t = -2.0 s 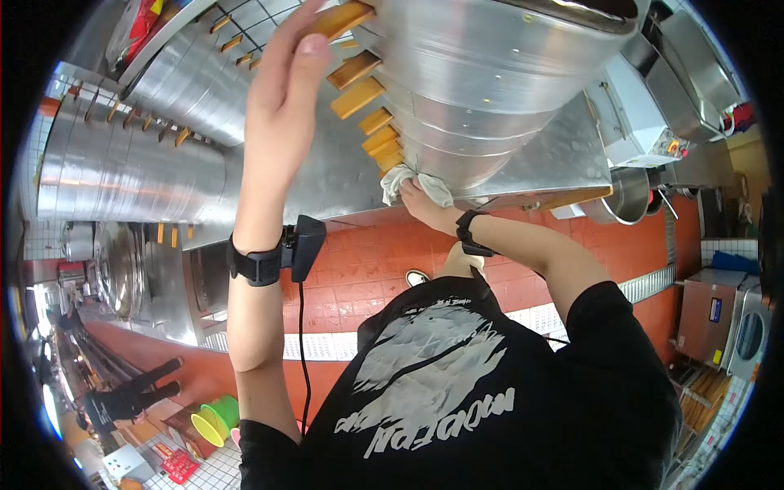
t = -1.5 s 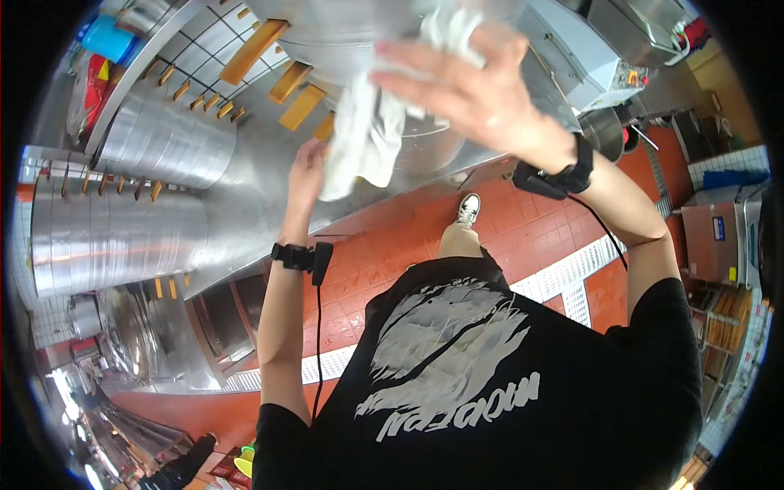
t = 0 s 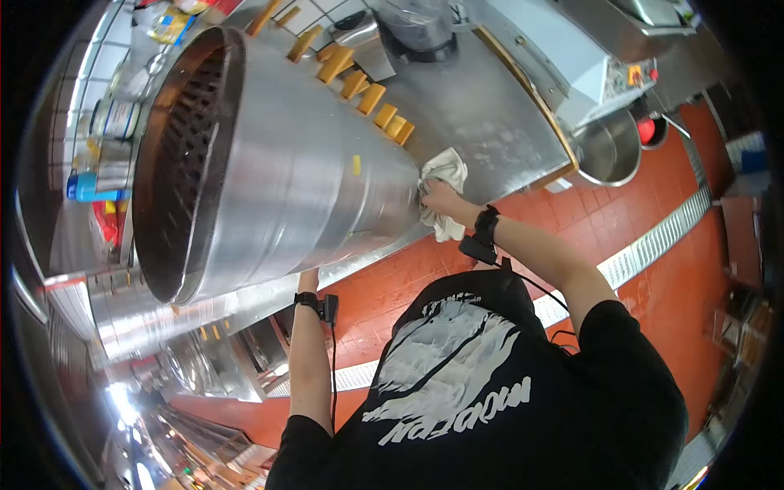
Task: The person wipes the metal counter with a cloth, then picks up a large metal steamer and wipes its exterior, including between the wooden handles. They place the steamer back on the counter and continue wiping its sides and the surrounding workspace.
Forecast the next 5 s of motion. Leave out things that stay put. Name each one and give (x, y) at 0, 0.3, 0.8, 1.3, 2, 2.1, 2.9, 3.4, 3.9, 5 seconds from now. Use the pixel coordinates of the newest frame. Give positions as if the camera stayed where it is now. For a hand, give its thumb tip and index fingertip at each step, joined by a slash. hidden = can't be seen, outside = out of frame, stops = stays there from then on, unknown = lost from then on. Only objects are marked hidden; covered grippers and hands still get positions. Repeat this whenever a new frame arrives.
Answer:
white cloth: (443, 190) (441, 186) (422, 186) (472, 182) (551, 179) (534, 191) (488, 180) (488, 176) (479, 143) (462, 124)
stack of metal steamers with wooden handles: (288, 171) (282, 193) (276, 204) (328, 158) (369, 106) (365, 106) (377, 95) (380, 90) (336, 114) (336, 114)
left hand: (308, 249)/(311, 242) (325, 282)/(328, 275) (369, 302)/(373, 295) (431, 269)/(437, 259) (482, 164)/(484, 162) (486, 200)/(490, 198) (332, 210)/(334, 203) (329, 231)/(332, 222) (210, 222)/(217, 208) (285, 230)/(258, 140)
right hand: (424, 200)/(426, 188) (419, 190)/(420, 183) (395, 165)/(387, 165) (453, 146)/(443, 142) (563, 159)/(553, 146) (542, 170)/(533, 167) (485, 154)/(478, 141) (483, 139)/(473, 128) (485, 136)/(485, 117) (459, 146)/(475, 98)

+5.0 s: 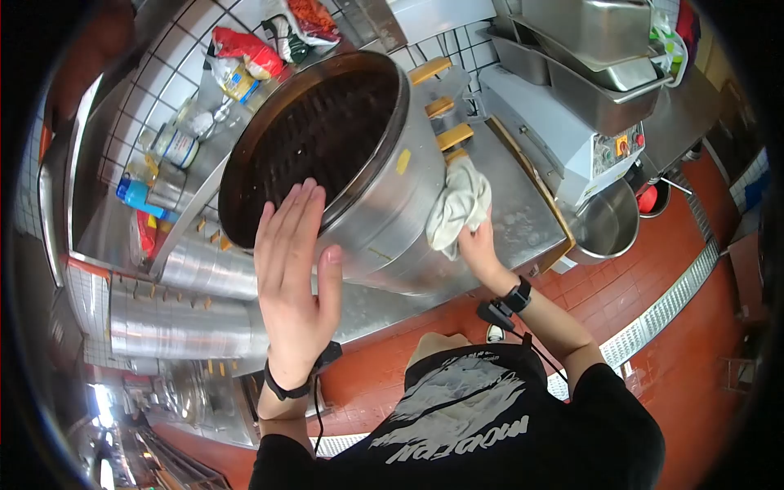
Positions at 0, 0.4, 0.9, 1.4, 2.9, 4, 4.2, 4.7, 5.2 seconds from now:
white cloth: (458, 205) (461, 193) (449, 137) (478, 236) (476, 226) (479, 221) (480, 221) (477, 227) (476, 264)
left hand: (326, 246)/(321, 194) (335, 246)/(328, 196) (341, 243)/(329, 192) (355, 245)/(331, 196) (360, 246)/(319, 192) stops
right hand: (455, 223)/(469, 183) (454, 199)/(475, 156) (439, 147)/(453, 116) (476, 228)/(483, 216) (474, 223)/(483, 214) (474, 231)/(478, 214) (480, 242)/(485, 226) (477, 252)/(478, 226) (465, 293)/(472, 270)

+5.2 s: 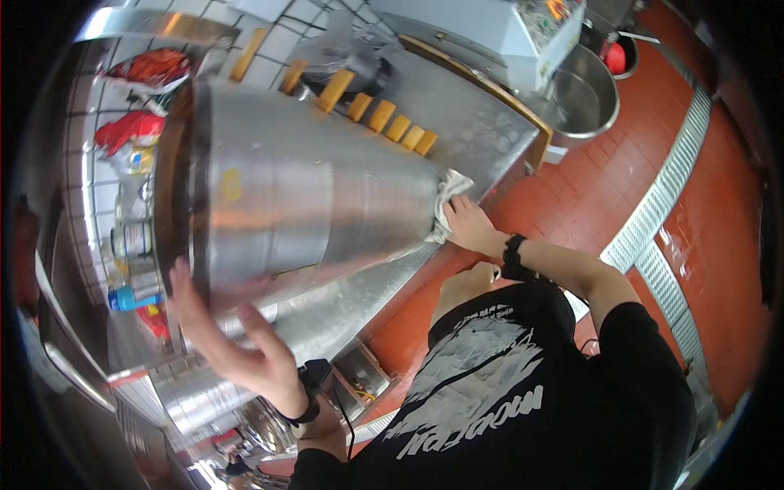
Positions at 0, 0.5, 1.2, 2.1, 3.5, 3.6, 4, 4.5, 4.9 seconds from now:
white cloth: (448, 200) (414, 234) (313, 246) (308, 179) (232, 281) (253, 284) (386, 256) (254, 327) (379, 274)
left hand: (237, 301)/(182, 271) (201, 336)/(163, 296) (212, 348)/(176, 309) (216, 342)/(179, 308) (211, 353)/(174, 315) (206, 359)/(171, 324) (206, 361)/(173, 339) (194, 347)/(172, 326) (203, 359)/(179, 351)
right hand: (449, 235)/(446, 208) (435, 235)/(408, 200) (328, 258)/(302, 242) (318, 184)/(276, 140) (246, 283)/(183, 256) (279, 292)/(225, 294) (412, 266)/(392, 278) (278, 316)/(259, 353) (397, 283)/(385, 284)

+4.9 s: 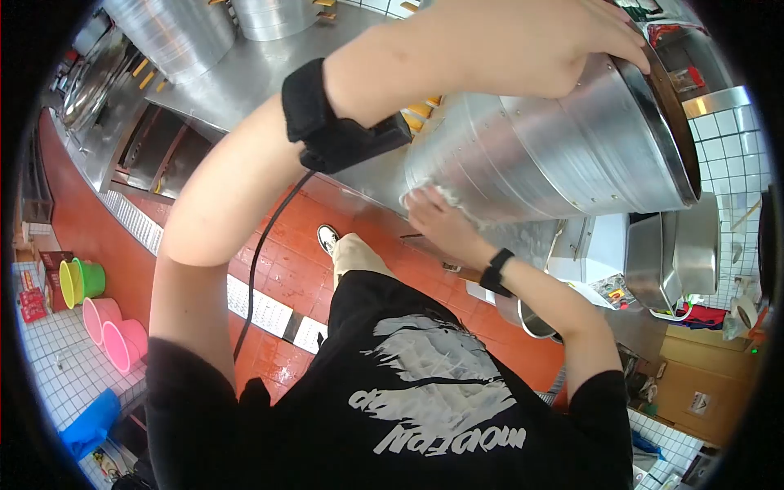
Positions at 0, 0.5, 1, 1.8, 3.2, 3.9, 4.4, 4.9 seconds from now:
white cloth: (431, 196) (518, 189) (429, 167) (547, 48) (420, 119) (413, 178) (453, 104) (417, 205)
left hand: (588, 53)/(644, 56) (575, 36)/(638, 57) (563, 24)/(644, 58) outside outside (379, 103)/(397, 93) (397, 53)/(422, 48) (401, 70)/(406, 72)
right hand: (428, 219)/(420, 204) (509, 234)/(508, 222) (430, 208)/(422, 191) (540, 95)/(537, 57) (391, 145)/(401, 129) (385, 187)/(389, 182) (427, 137)/(432, 110) (406, 231)/(406, 214)

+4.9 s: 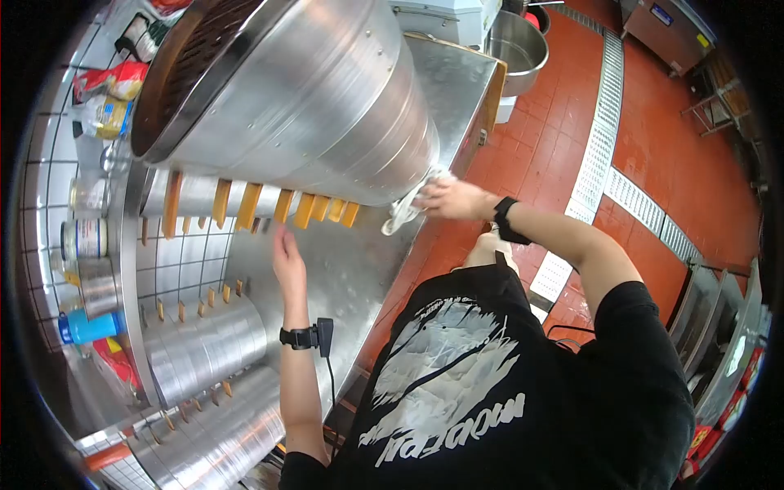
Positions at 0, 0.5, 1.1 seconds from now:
white cloth: (414, 201) (471, 88) (463, 127)
left hand: (283, 235)/(284, 227) (318, 264)/(319, 259) (323, 246)/(323, 244)
right hand: (440, 211)/(424, 211) (472, 77)/(473, 69) (459, 118)/(456, 123)

